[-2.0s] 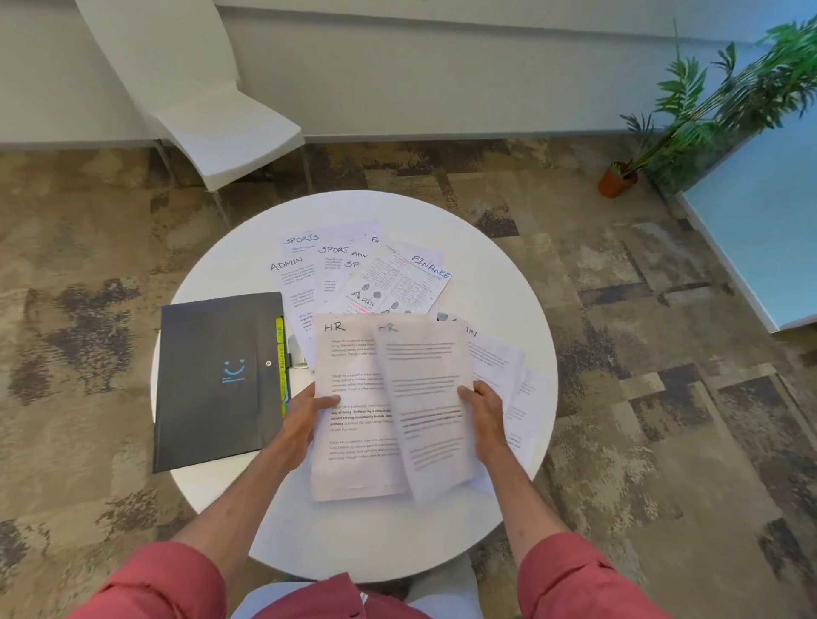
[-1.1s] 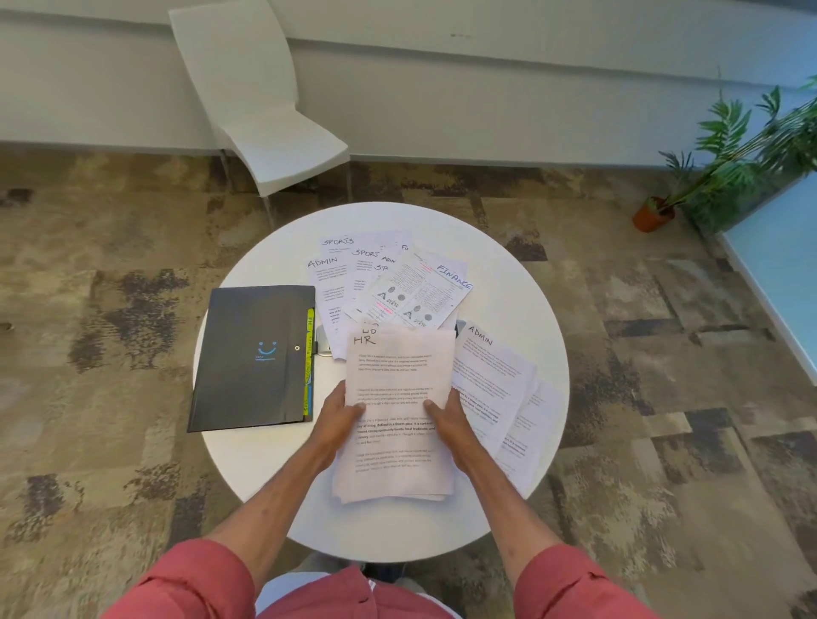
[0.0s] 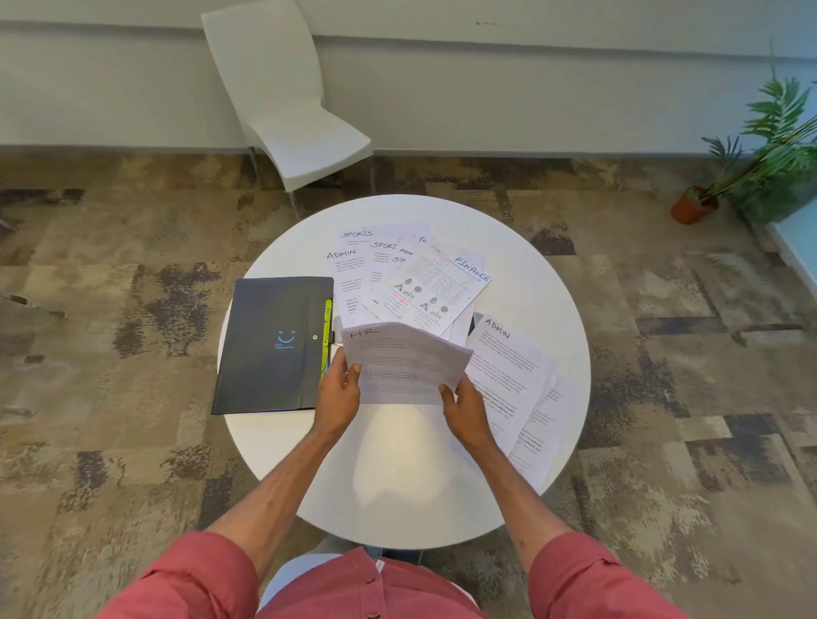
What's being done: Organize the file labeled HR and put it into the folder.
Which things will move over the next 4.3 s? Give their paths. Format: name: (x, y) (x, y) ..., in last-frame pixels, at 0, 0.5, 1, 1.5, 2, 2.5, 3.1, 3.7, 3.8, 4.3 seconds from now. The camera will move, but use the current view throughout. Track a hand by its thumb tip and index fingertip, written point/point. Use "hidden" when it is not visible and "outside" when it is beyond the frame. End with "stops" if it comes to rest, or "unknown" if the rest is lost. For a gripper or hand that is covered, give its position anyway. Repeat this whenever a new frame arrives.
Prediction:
stack of sheets labeled HR: (402, 366) (399, 362) (378, 364) (382, 345) (393, 338) (397, 342) (364, 342) (322, 338) (315, 339) (304, 346)
black folder with smiley logo: (273, 343) (273, 343) (273, 343) (273, 343) (276, 340) (272, 339) (261, 334) (253, 345) stops
left hand: (353, 369)/(366, 347) (344, 361)/(357, 360) (328, 357)/(344, 357) (306, 338)/(310, 334) (319, 348)/(295, 330) (317, 348)/(300, 330) (287, 332)/(283, 336) (277, 343)/(280, 342) (276, 341)/(280, 338) (283, 341)/(285, 340)
right hand: (442, 388)/(446, 365) (445, 371)/(444, 375) (422, 350)/(419, 348) (426, 342)/(422, 342) (435, 344)/(431, 342) (437, 343)/(433, 343) (409, 337)/(409, 341) (371, 328)/(373, 333) (367, 326)/(374, 337) (342, 340)/(348, 351)

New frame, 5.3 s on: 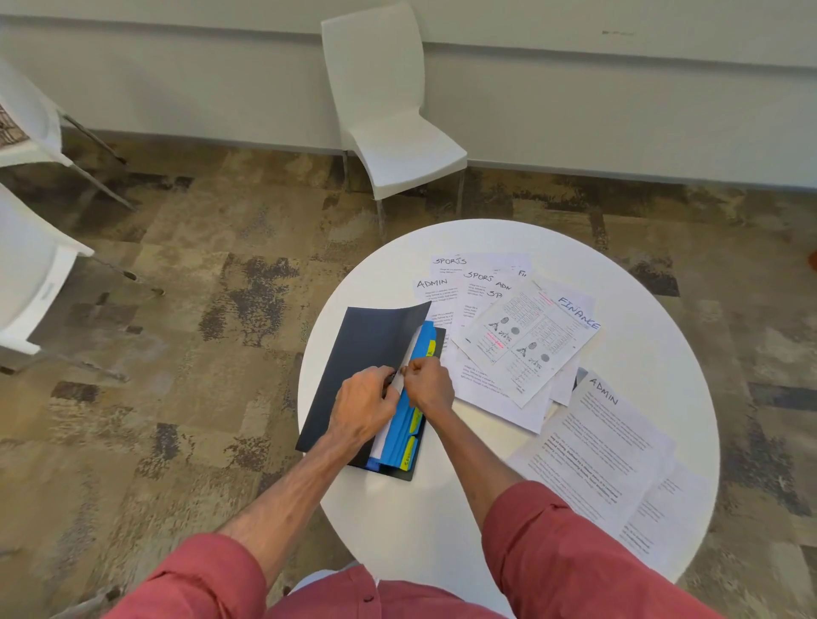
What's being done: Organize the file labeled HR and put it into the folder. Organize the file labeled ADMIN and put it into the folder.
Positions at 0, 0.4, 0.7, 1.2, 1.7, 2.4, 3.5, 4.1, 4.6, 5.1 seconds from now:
sheet labeled ADMIN: (592, 454) (592, 454) (592, 454) (592, 454) (597, 466) (594, 466) (573, 473) (485, 437) (484, 439) (504, 458)
sheet labeled SPORTS: hidden hidden hidden hidden hidden hidden (661, 485) (593, 480) (596, 488) (698, 595)
left hand: (395, 382)/(391, 376) (404, 391)/(396, 383) (410, 397)/(406, 380) (424, 411)/(421, 383) (521, 483)/(538, 473) (517, 510)/(544, 484) (556, 448)/(552, 441) (452, 428)/(459, 417) (452, 430)/(460, 419) (471, 445)/(481, 437)
right hand: (406, 369)/(410, 386) (418, 386)/(415, 393) (447, 404)/(441, 410) (542, 443)/(533, 445) (632, 503)/(634, 492) (621, 511)/(636, 518) (611, 518)/(608, 517) (596, 511)/(640, 530) (621, 526)/(622, 517) outside

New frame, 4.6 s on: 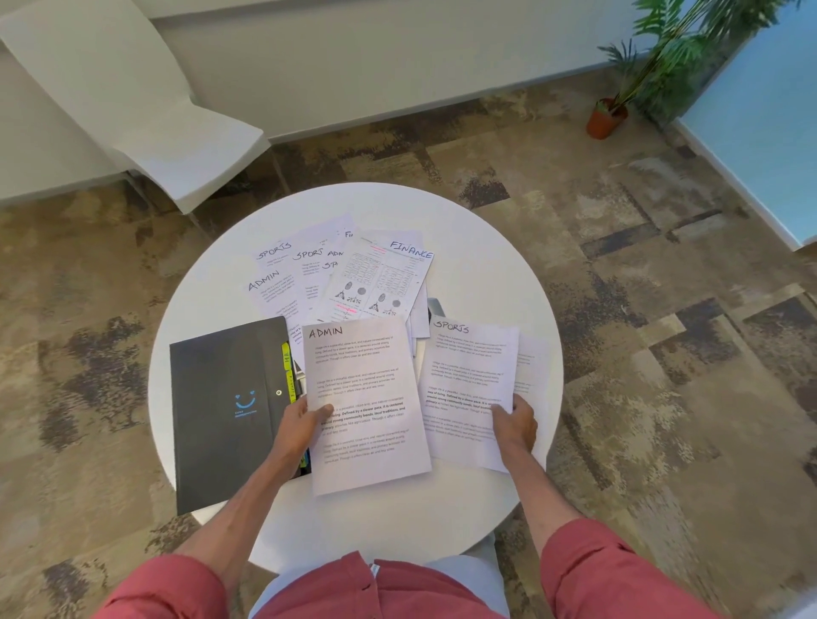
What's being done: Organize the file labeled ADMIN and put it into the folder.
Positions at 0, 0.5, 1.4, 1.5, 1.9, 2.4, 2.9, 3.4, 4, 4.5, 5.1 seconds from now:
sheet labeled ADMIN: (365, 403) (387, 411) (341, 407) (335, 403) (319, 395) (304, 395) (301, 403) (299, 397) (303, 388) (324, 392) (325, 401)
sheet labeled SPORTS: (468, 394) (560, 435) (483, 394) (480, 393) (474, 380) (474, 380) (474, 380) (474, 380) (474, 380) (474, 380) hidden
chart sheet labeled FINANCE: (374, 287) (374, 287) (374, 287) (374, 287) (374, 287) (374, 287) (364, 284) (362, 277) (364, 275) (443, 360) (444, 377)
left hand: (329, 412)/(333, 399) (350, 417)/(358, 405) (309, 420)/(314, 404) (304, 418)/(308, 402) (287, 408)/(290, 391) (273, 411)/(278, 396) (268, 419)/(271, 405) (266, 414)/(269, 399) (274, 406)/(274, 392) (294, 406)/(294, 392) (293, 416)/(294, 401)
right hand: (499, 414)/(499, 405) (592, 472)/(581, 467) (520, 403)/(536, 396) (515, 386)/(531, 374) (383, 333)/(415, 336) (397, 335)/(415, 341) (402, 313)/(392, 331) (355, 337)/(397, 330) (415, 327)/(416, 333) (504, 413)/(501, 410) (496, 391)/(508, 408)

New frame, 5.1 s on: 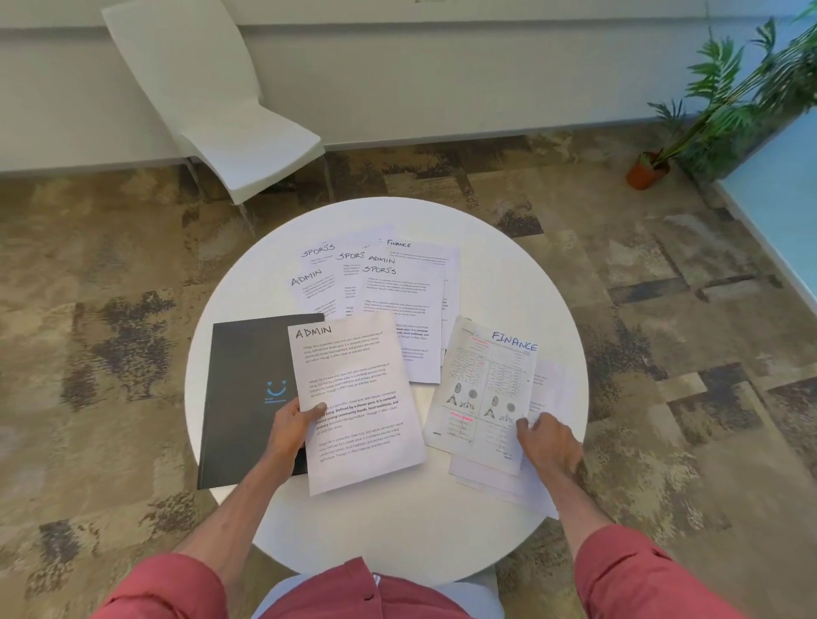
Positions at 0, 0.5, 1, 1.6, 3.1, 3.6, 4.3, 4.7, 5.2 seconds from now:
sheet labeled ADMIN: (356, 401) (343, 401) (333, 399) (343, 402) (352, 382) (336, 379) (345, 392) (330, 399) (308, 393)
sheet labeled SPORTS: (402, 316) (402, 316) (405, 313) (456, 336) (494, 386) stops
sheet labeled ADMIN: (398, 263) (398, 263) (398, 263) (398, 263) (398, 263) (400, 290) (428, 286) (383, 363) (359, 379)
left hand: (324, 410)/(327, 396) (309, 409)/(310, 399) (300, 407)/(300, 396) (309, 412)/(311, 400) (320, 391)/(322, 380) (304, 389)/(305, 379) (310, 403)/(313, 389) (322, 398)/(326, 384) (332, 388)/(335, 383)
right hand: (521, 419)/(531, 438) (429, 358)/(452, 366) (438, 366)/(445, 377) (494, 393)/(500, 406) (430, 335)/(450, 339) (429, 334)/(434, 337) (469, 330)/(469, 330) (431, 383)/(428, 377) (403, 402)/(401, 373)

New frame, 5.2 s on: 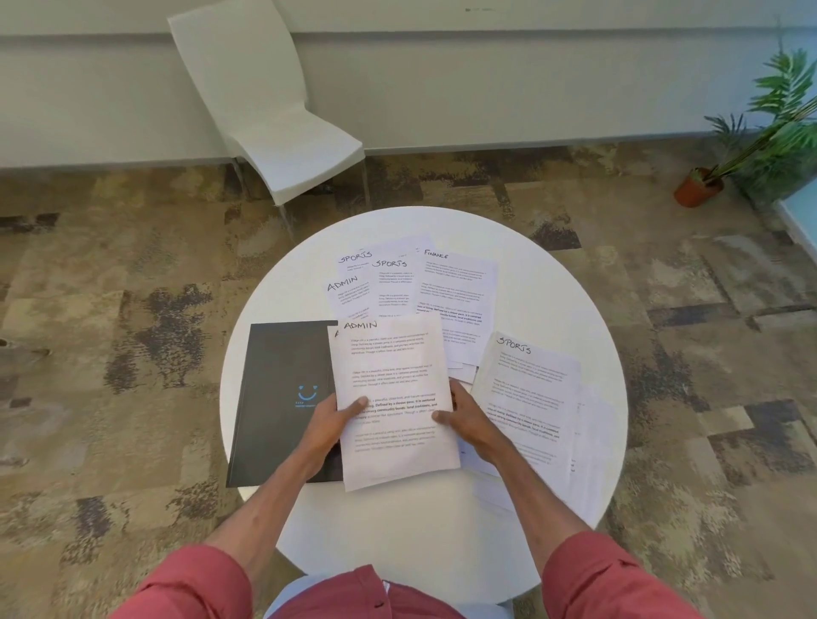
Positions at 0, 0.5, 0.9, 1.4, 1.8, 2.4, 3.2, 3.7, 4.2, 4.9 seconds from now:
sheet labeled ADMIN: (397, 398) (375, 385) (361, 374) (355, 376) (358, 383) (367, 403) (345, 382) (342, 386) (360, 395) (362, 413)
text sheet labeled Finance: (454, 308) (454, 308) (449, 303) (435, 286) (474, 312) (517, 416) (521, 399) (521, 399) (521, 399) hidden
sheet labeled SPORTS: (394, 291) (394, 291) (394, 291) (394, 291) (394, 291) (394, 291) (411, 303) (413, 300) (490, 364) (518, 428)
left hand: (364, 399)/(367, 394) (338, 399)/(346, 381) (329, 389)/(333, 374) (321, 393)/(326, 375) (326, 401)/(331, 383) (335, 424)/(339, 403) (317, 399)/(320, 381) (313, 404)/(315, 388) (328, 415)/(329, 396) (331, 434)/(333, 415)
right hand: (433, 419)/(432, 389) (478, 338)/(480, 332) (468, 331)/(495, 325) (461, 300)/(474, 309) (502, 337)/(510, 338) (553, 446)/(554, 451) (436, 340)/(464, 336) (458, 341)/(464, 344) (536, 419)/(536, 422) (568, 476)/(570, 489)

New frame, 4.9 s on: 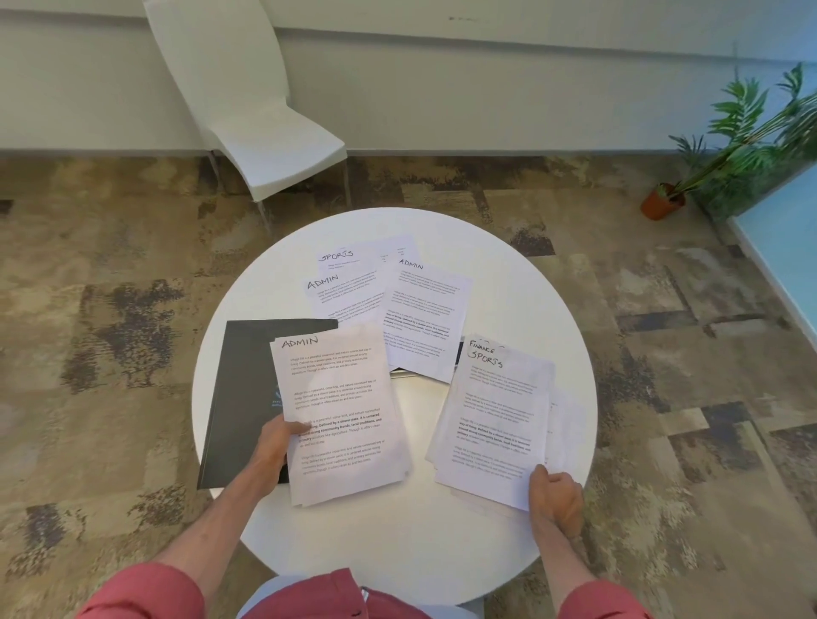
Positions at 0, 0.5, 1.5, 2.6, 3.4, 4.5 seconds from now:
sheet labeled ADMIN: (341, 412) (336, 402) (312, 382) (303, 408) hidden hidden
sheet labeled ADMIN: (423, 319) (423, 319) (428, 267) (357, 385) (317, 394) (312, 388)
sheet labeled ADMIN: (356, 303) (356, 303) (356, 303) (356, 303) (358, 303) (382, 277)
left hand: (309, 433)/(312, 414) (306, 422)/(306, 405) (283, 402)/(283, 386) (316, 410)/(327, 396) (286, 412)/(288, 393) (278, 408)/(283, 393)
right hand: (541, 472)/(543, 485) (487, 373)/(486, 366) (473, 292)/(472, 292) (396, 384)/(393, 368) (403, 337)/(406, 327) (434, 293)/(430, 293)

